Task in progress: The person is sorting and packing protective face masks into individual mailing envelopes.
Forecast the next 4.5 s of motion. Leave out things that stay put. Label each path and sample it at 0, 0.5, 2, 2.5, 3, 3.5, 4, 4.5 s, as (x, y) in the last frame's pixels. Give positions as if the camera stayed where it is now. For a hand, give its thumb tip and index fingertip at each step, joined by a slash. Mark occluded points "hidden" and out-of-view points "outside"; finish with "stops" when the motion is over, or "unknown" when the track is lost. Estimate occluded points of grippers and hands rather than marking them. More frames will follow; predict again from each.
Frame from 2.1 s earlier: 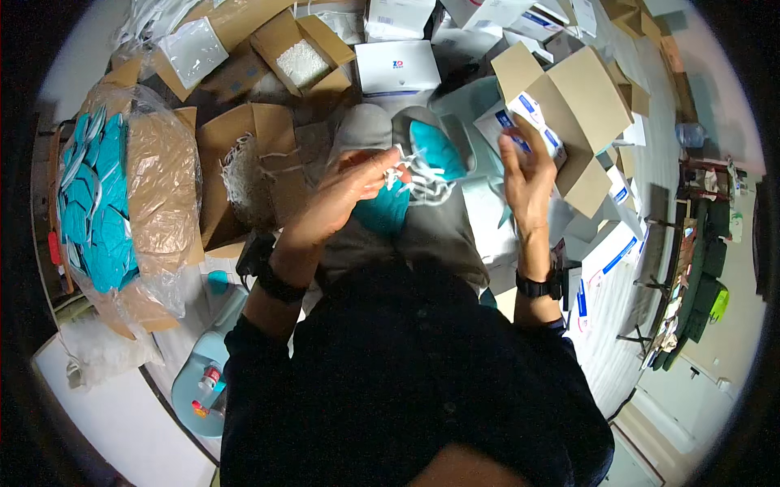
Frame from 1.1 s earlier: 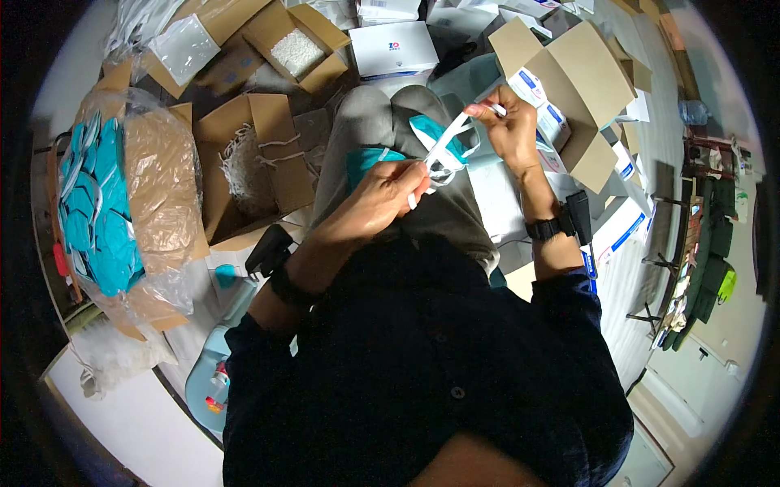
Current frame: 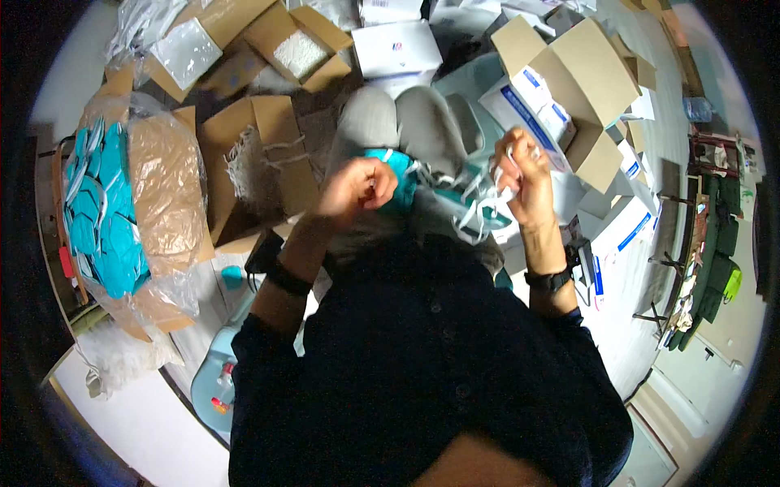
teal face mask: (473, 209) (469, 222) (477, 171) (444, 119) (428, 107) (483, 135) (421, 126) (362, 136)
teal face mask: (395, 179) (389, 184) (499, 104) (543, 137) (482, 109) hidden hidden hidden
bunch of white elastic straps: (487, 198) (481, 177) hidden (440, 147) (471, 140) (503, 154) (484, 140) (415, 173)
left hand: (373, 163)/(375, 192) (379, 160)/(371, 162) (342, 154)/(361, 151) (411, 136)/(421, 165) (449, 150)/(452, 165) (429, 206)/(429, 227) (297, 84)/(308, 88) (341, 86)/(351, 101)
right hand: (523, 135)/(507, 140) (460, 181)/(465, 168) (512, 120)/(501, 129) (453, 157)/(451, 109) (466, 138)/(456, 127) (548, 107)/(547, 97) (484, 124)/(464, 124) (420, 184)/(397, 181)

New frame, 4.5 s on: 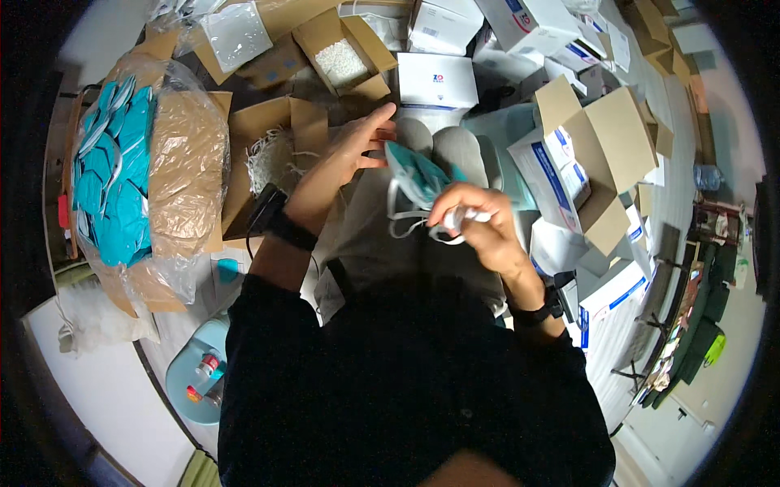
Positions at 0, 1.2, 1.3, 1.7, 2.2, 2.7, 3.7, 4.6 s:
teal face mask: (417, 174) (449, 183) (448, 181) (460, 177) (426, 162) (434, 192) (451, 189) (422, 176)
bunch of white elastic straps: (457, 219) hidden hidden (453, 232) (479, 222) (473, 215) (462, 199) (440, 218)
left hand: (394, 113)/(395, 128) (438, 190)/(440, 191) (436, 185)/(439, 186) (451, 195)/(449, 193) (412, 175)/(415, 180) (427, 214)/(424, 197) (438, 199)/(432, 198) (398, 182)/(395, 180)
right hand: (459, 229)/(440, 224) (478, 200)/(495, 188) (480, 200)/(504, 187) (449, 213)/(452, 211) (497, 189)/(496, 190) (483, 187)/(486, 191) (448, 202)/(455, 198) (421, 224)/(425, 228)

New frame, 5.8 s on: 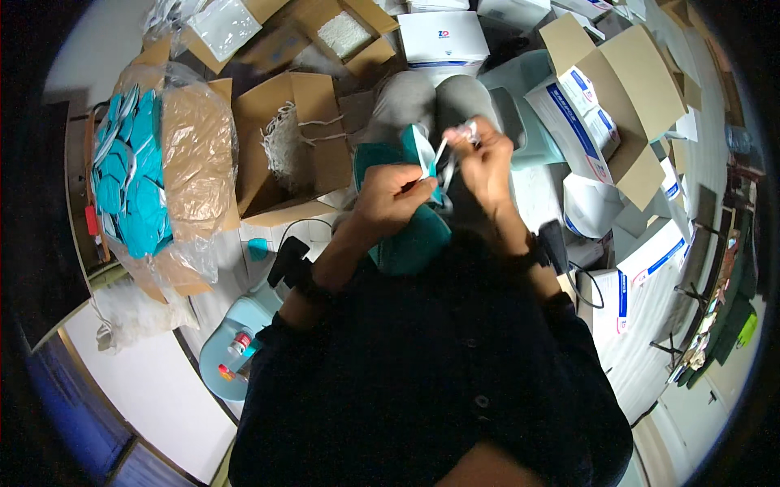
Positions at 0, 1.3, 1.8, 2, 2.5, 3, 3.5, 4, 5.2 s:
teal face mask: (411, 241) (359, 235) (411, 220) (415, 221) (414, 209) (355, 161) (322, 234) (365, 250) (357, 232)
teal face mask: (418, 151) (459, 131) (436, 122) (431, 135) (405, 109) (366, 114) (325, 229) (370, 243) (372, 225)
teal face mask: (372, 162) (372, 162) hidden hidden hidden hidden (380, 179) (393, 163) (419, 199)
bunch of white elastic straps: (461, 136) (500, 143) (472, 143) (461, 159) (455, 163) (441, 196) (412, 180) (458, 142) (432, 144)
left hand: (432, 183)/(418, 193) (405, 160)/(424, 190) (429, 149)/(422, 151) (421, 156)/(413, 158) (396, 139)/(391, 142) (314, 124)/(315, 124) (336, 181)/(326, 182) (367, 180)/(365, 187) (388, 175)/(387, 168)
right hand: (449, 132)/(456, 140) (476, 135)/(474, 132) (440, 146)/(448, 131) (455, 140)/(457, 135) (426, 142)/(426, 154) (405, 192)/(409, 195) (391, 190)/(402, 173) (471, 116)/(475, 110) (410, 149)/(411, 140)

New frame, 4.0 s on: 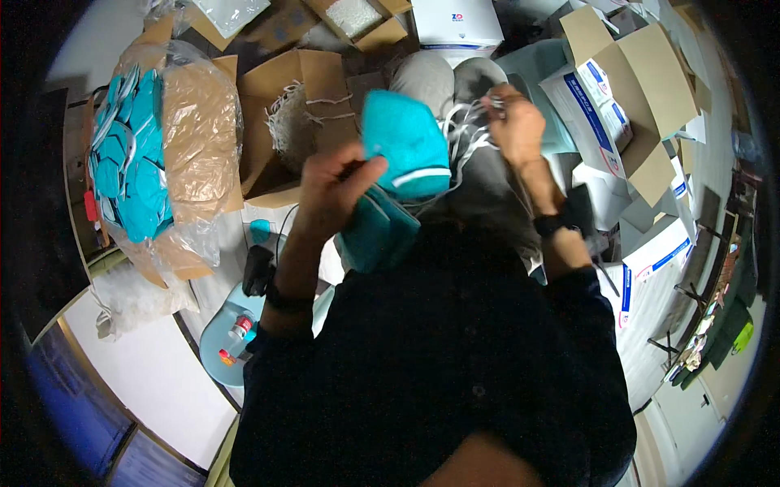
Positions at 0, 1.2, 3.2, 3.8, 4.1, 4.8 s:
teal face mask: (378, 234) (369, 215) (316, 119) hidden hidden hidden
teal face mask: (384, 226) (385, 207) (314, 117) hidden hidden hidden
teal face mask: (406, 144) (435, 181) (321, 112) hidden hidden hidden
bunch of white elastic straps: (473, 125) (451, 125) (423, 145) (351, 154) (403, 121) (398, 138)
left hand: (381, 161)/(378, 168) (404, 156)/(402, 148) (296, 137)/(299, 133) (279, 95)/(315, 69) (384, 127)/(386, 119) (413, 147)/(399, 123)
right hand: (487, 99)/(491, 93) (428, 129)/(429, 119) (405, 139)/(411, 150) (360, 79)/(365, 107) (449, 85)/(438, 100) (458, 122)/(380, 140)

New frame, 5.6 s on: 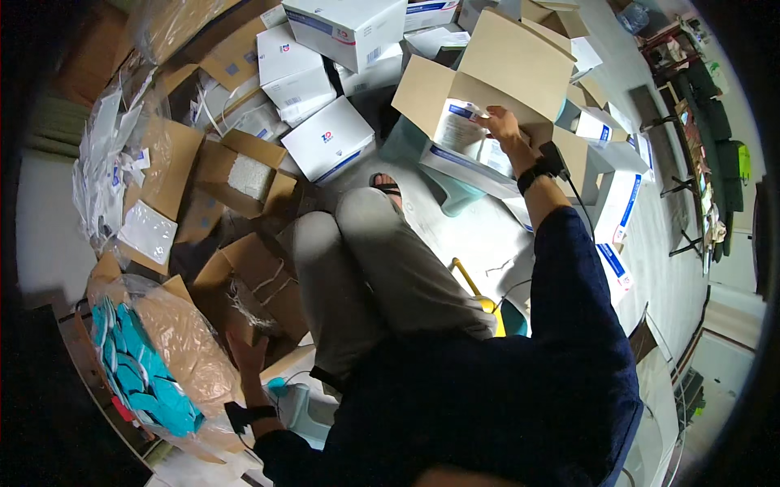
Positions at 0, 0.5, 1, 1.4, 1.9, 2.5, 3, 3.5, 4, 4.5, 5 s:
stack of white mask packets: (463, 128) (458, 133) (493, 110) (386, 294) (378, 318) (390, 321) (404, 319) (384, 317) (397, 319) (398, 318) (403, 321)
bunch of teal face masks: hidden hidden hidden hidden hidden hidden hidden (383, 311) (408, 295) (423, 297) (416, 293)
left hand: (263, 338)/(238, 320) (292, 343)/(281, 330) (297, 311)/(283, 290) (377, 307)/(366, 249) (371, 304)/(354, 266) (389, 284)/(381, 281) (403, 317)/(395, 316) (340, 351)/(342, 336) (366, 291)/(352, 285) (376, 277)/(369, 271) (393, 289)/(392, 288)
right hand: (478, 117)/(486, 111) (464, 116)/(469, 101) (525, 111)/(537, 101) (403, 265)/(400, 251) (382, 270)/(381, 251) (384, 274)/(388, 271) (397, 237)/(408, 241) (412, 227)/(424, 232) (384, 266)/(383, 240) (377, 274)/(377, 259) (375, 246)/(392, 243)

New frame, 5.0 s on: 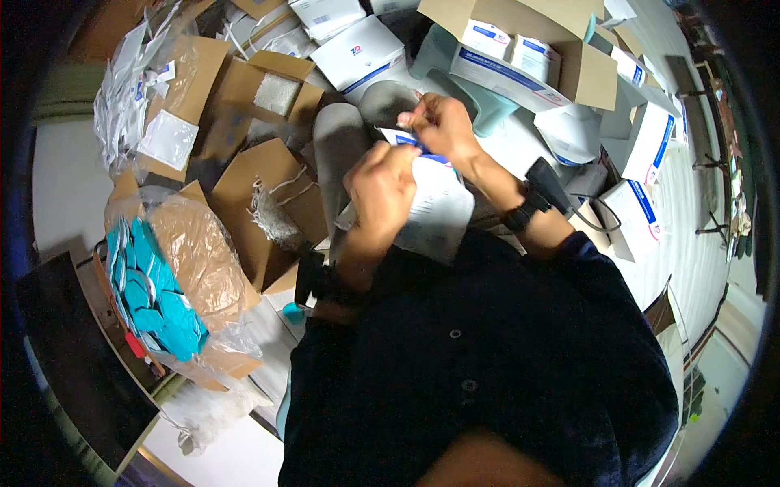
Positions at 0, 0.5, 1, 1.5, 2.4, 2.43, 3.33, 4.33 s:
stack of white mask packets: (427, 201) (409, 203) (410, 199) (414, 208) (427, 219) (427, 219) (421, 213) (459, 145)
bunch of teal face masks: (441, 164) (434, 159) (422, 179) (428, 177) (395, 187) (395, 187) (291, 159) (190, 291)
left hand: (417, 156)/(416, 154) (368, 214)/(370, 213) (368, 150)/(361, 143) (383, 145)/(377, 152) (359, 199)/(361, 201) (365, 194)/(362, 195) (257, 154)/(245, 139) (172, 262)/(176, 251)
right hand: (400, 123)/(417, 124) (417, 114)/(426, 118) (384, 111)/(382, 95) (376, 129)/(399, 128) (384, 112)/(405, 110) (381, 113)/(403, 110) (387, 108)/(408, 106) (448, 82)/(455, 97)

